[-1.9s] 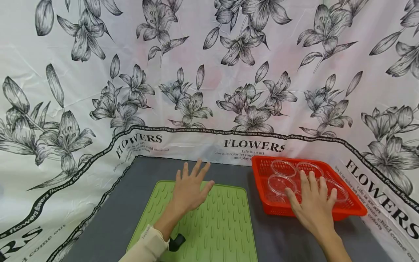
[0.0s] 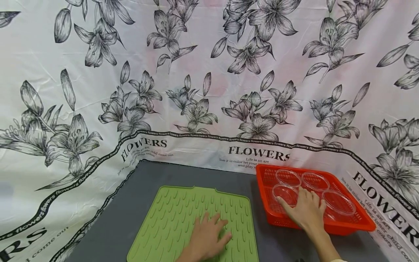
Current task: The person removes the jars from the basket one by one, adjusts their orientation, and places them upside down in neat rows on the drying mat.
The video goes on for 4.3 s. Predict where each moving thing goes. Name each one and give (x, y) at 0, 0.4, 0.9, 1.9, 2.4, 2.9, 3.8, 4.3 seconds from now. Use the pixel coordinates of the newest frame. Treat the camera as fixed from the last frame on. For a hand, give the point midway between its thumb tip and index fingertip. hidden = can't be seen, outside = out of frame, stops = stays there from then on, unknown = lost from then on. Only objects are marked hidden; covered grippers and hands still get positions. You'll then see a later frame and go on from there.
left hand: (232, 226) (230, 239) (229, 248) stops

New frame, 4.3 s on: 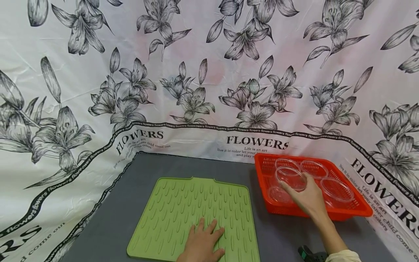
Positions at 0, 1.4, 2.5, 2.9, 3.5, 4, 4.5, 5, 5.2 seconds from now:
clear plastic jar: (286, 185) (290, 180) (279, 183) (262, 193) (245, 201) (241, 202) (234, 194) stops
left hand: (228, 238) (226, 221) (230, 187) (240, 186) (245, 191) (244, 194) (235, 187) (228, 182) (228, 182)
right hand: (294, 176) (298, 171) (284, 169) (267, 180) (249, 191) (244, 193) (244, 191) (244, 193) (242, 196)

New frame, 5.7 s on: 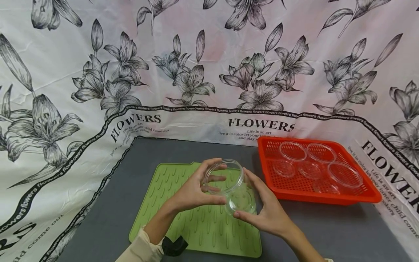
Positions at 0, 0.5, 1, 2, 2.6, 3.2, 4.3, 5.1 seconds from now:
clear plastic jar: (231, 188) (230, 188) (229, 190) (228, 195) (227, 196) (224, 193) (222, 187) (224, 187)
left hand: (228, 176) (225, 176) (226, 175) (231, 188) (229, 189) (219, 183) (210, 176) (211, 175)
right hand: (241, 190) (239, 190) (238, 192) (234, 197) (233, 198) (238, 194) (242, 192) (246, 186)

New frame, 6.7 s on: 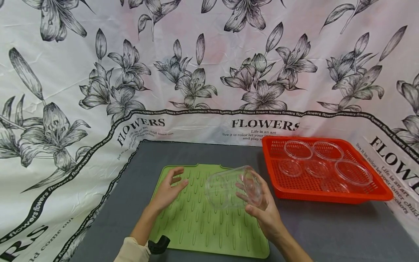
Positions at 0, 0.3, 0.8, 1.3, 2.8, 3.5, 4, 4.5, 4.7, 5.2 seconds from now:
clear plastic jar: (234, 188) (234, 187) (232, 185) (226, 183) (204, 177) (198, 177) (193, 176) (187, 174) (185, 173) (180, 173)
left hand: (190, 173) (179, 178) (172, 191) (173, 196) stops
right hand: (250, 185) (251, 183) (246, 182) (239, 180) (212, 171) (205, 171) (200, 170) (193, 167) (191, 166) (187, 166)

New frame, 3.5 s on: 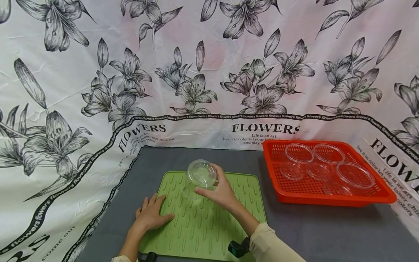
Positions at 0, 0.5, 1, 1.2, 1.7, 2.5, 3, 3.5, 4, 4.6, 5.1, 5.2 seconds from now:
clear plastic jar: (199, 182) (194, 181) (188, 179) (186, 178) (181, 178) (176, 178) stops
right hand: (206, 175) (201, 175) (194, 172) (193, 171) (188, 171) (183, 170) (183, 170) (185, 172) (191, 175) (206, 180) (220, 179) (222, 180)

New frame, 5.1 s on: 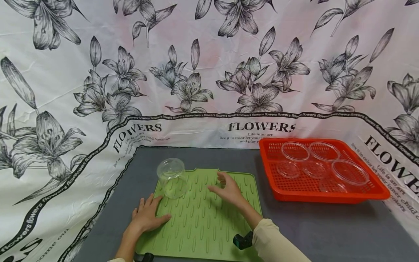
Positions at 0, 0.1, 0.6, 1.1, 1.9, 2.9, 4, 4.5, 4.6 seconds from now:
right hand: (216, 178) (218, 179) (227, 180) (235, 181) (254, 170) (291, 160) (308, 149) (304, 152) (304, 151)

